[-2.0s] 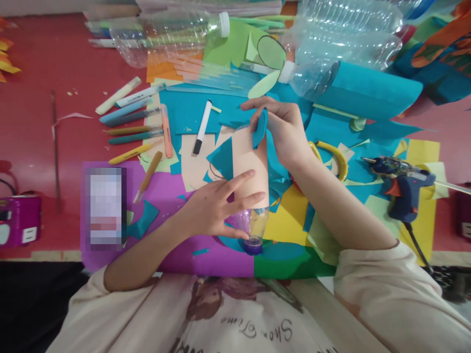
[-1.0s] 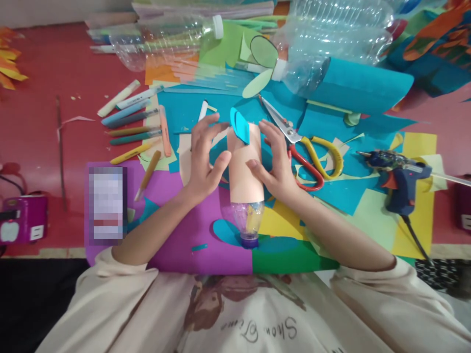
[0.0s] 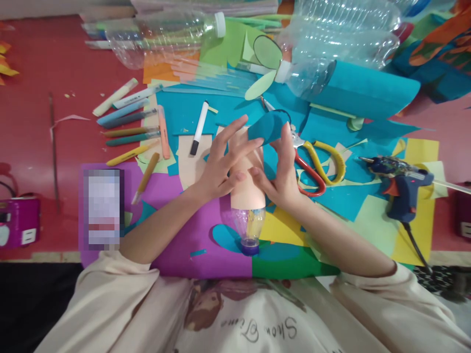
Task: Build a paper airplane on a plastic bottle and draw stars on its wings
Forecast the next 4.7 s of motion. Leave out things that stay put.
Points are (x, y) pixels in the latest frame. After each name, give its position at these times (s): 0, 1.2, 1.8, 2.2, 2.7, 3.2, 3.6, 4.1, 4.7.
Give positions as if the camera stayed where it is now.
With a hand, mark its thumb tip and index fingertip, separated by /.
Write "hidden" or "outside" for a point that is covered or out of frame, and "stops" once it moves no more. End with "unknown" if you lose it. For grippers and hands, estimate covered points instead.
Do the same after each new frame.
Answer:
left hand: (244, 180)/(266, 137) (230, 169)/(241, 148) (238, 171)/(245, 143) (237, 173)/(245, 149) (236, 172)/(246, 148) (236, 169)/(248, 148) (235, 170)/(251, 146) (235, 173)/(251, 151) (236, 174)/(248, 142)
right hand: (249, 173)/(277, 128) (251, 173)/(263, 136) (252, 172)/(266, 136) (251, 174)/(284, 126) (252, 172)/(295, 118) (258, 167)/(258, 147) (253, 169)/(247, 146) (254, 170)/(247, 146) (253, 170)/(255, 143)

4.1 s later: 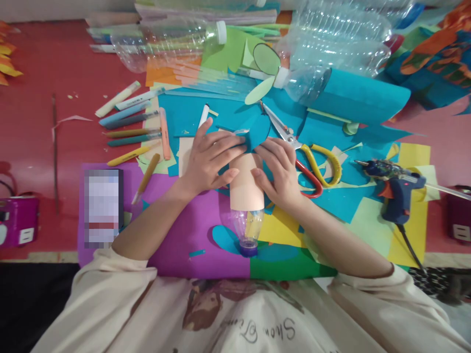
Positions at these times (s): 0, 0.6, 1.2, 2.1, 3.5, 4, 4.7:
left hand: (235, 174)/(250, 152) (235, 174)/(247, 144) (228, 172)/(245, 156) (235, 177)/(253, 154) (229, 173)/(246, 142) (233, 168)/(251, 146) (232, 167)/(250, 140)

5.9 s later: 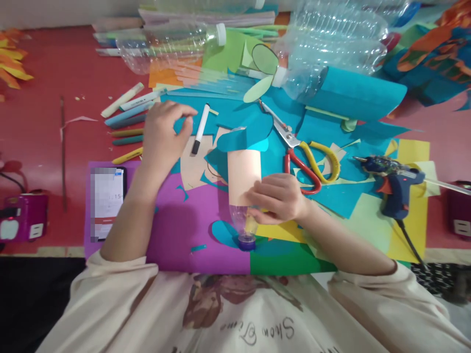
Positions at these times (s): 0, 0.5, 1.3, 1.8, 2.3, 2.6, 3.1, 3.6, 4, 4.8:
plastic bottle airplane with peach wrap and teal tail: (244, 182) (243, 182) (236, 140) (234, 134) (234, 134) (234, 134) (233, 136) stops
peach paper wing with teal edge: (196, 162) (196, 162) (197, 153) (236, 168) (235, 193) (194, 176) (230, 183) (238, 191) (240, 193) (233, 191)
dark blue hot glue gun: (396, 179) (396, 179) (396, 179) (396, 179) (396, 179) (396, 179) (396, 179) (396, 179) (396, 179) (309, 195)
white marker with black cap: (200, 129) (197, 129) (161, 111) (157, 113) stops
left hand: (195, 124)/(200, 121) (189, 139)/(184, 138) (191, 133)/(170, 130) (247, 200)/(252, 193) (241, 194)/(223, 195) (191, 138)/(193, 150) (225, 161)/(221, 165) (238, 175)/(228, 176) (237, 176)/(235, 181) (226, 178)/(222, 185)
right hand: (250, 211)/(246, 201) (246, 194)/(240, 181) (243, 184)/(238, 153) (244, 193)/(239, 177) (252, 194)/(242, 185) (237, 194)/(244, 155) (270, 154)/(267, 134) (370, 156)/(362, 167) (380, 198)/(396, 196) (313, 212)/(323, 208)

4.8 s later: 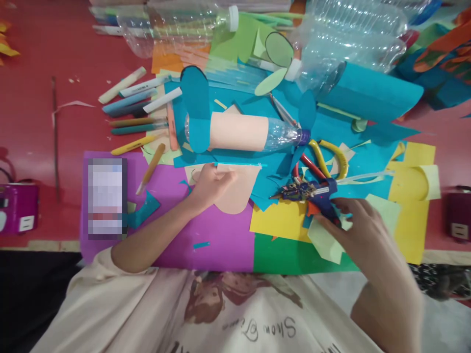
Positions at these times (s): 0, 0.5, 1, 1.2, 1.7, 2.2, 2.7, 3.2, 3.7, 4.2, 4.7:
dark blue hot glue gun: (315, 194) (315, 194) (315, 194) (315, 194) (342, 191) (328, 180) (308, 180) (296, 188) stops
left hand: (234, 173)/(228, 181) (241, 184)/(231, 186) (238, 183)/(232, 189) (237, 178)/(229, 185) (240, 176)/(230, 182) (240, 171)/(245, 179) (243, 173)/(256, 166) (233, 179)/(257, 166) (231, 179)/(258, 166) (233, 178)/(257, 166) (235, 177)/(256, 165)
right hand: (319, 211)/(328, 207) (265, 178)/(260, 178) (361, 154)/(353, 170) (353, 191)/(364, 189) (330, 208)/(339, 206) (314, 199)/(307, 196) (280, 198)/(279, 198) (270, 201)/(286, 209) stops

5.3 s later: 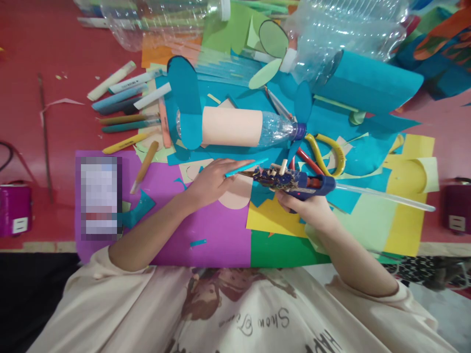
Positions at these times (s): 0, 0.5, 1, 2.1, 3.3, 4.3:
dark blue hot glue gun: (297, 183) (307, 181) (320, 177) (331, 174) (301, 187) (320, 179)
right hand: (273, 193)/(286, 201) (279, 191)/(289, 196) (288, 185)/(302, 195) (299, 182)/(312, 196) (281, 197)/(292, 203) (294, 187)/(302, 194)

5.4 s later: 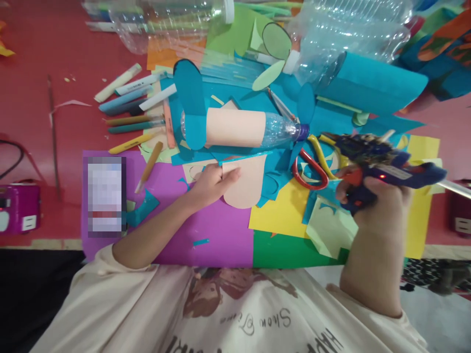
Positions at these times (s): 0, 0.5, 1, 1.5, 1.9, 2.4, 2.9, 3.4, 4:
plastic bottle airplane with peach wrap and teal tail: (239, 128) (239, 128) (239, 128) (241, 130) (255, 150) (250, 165) (249, 174) (252, 176) (254, 176)
peach paper wing with teal edge: (244, 181) (248, 186) (253, 190) (296, 203) (296, 205) (296, 195) (305, 196) stops
dark blue hot glue gun: (379, 169) (407, 188) stops
left hand: (245, 170)/(239, 179) (251, 177)/(233, 192) (255, 188)/(236, 199) (194, 131)/(180, 97) (220, 159)/(212, 144) (230, 202)/(229, 168) (247, 223)/(241, 180) (256, 236)/(245, 186) (260, 235)/(257, 191)

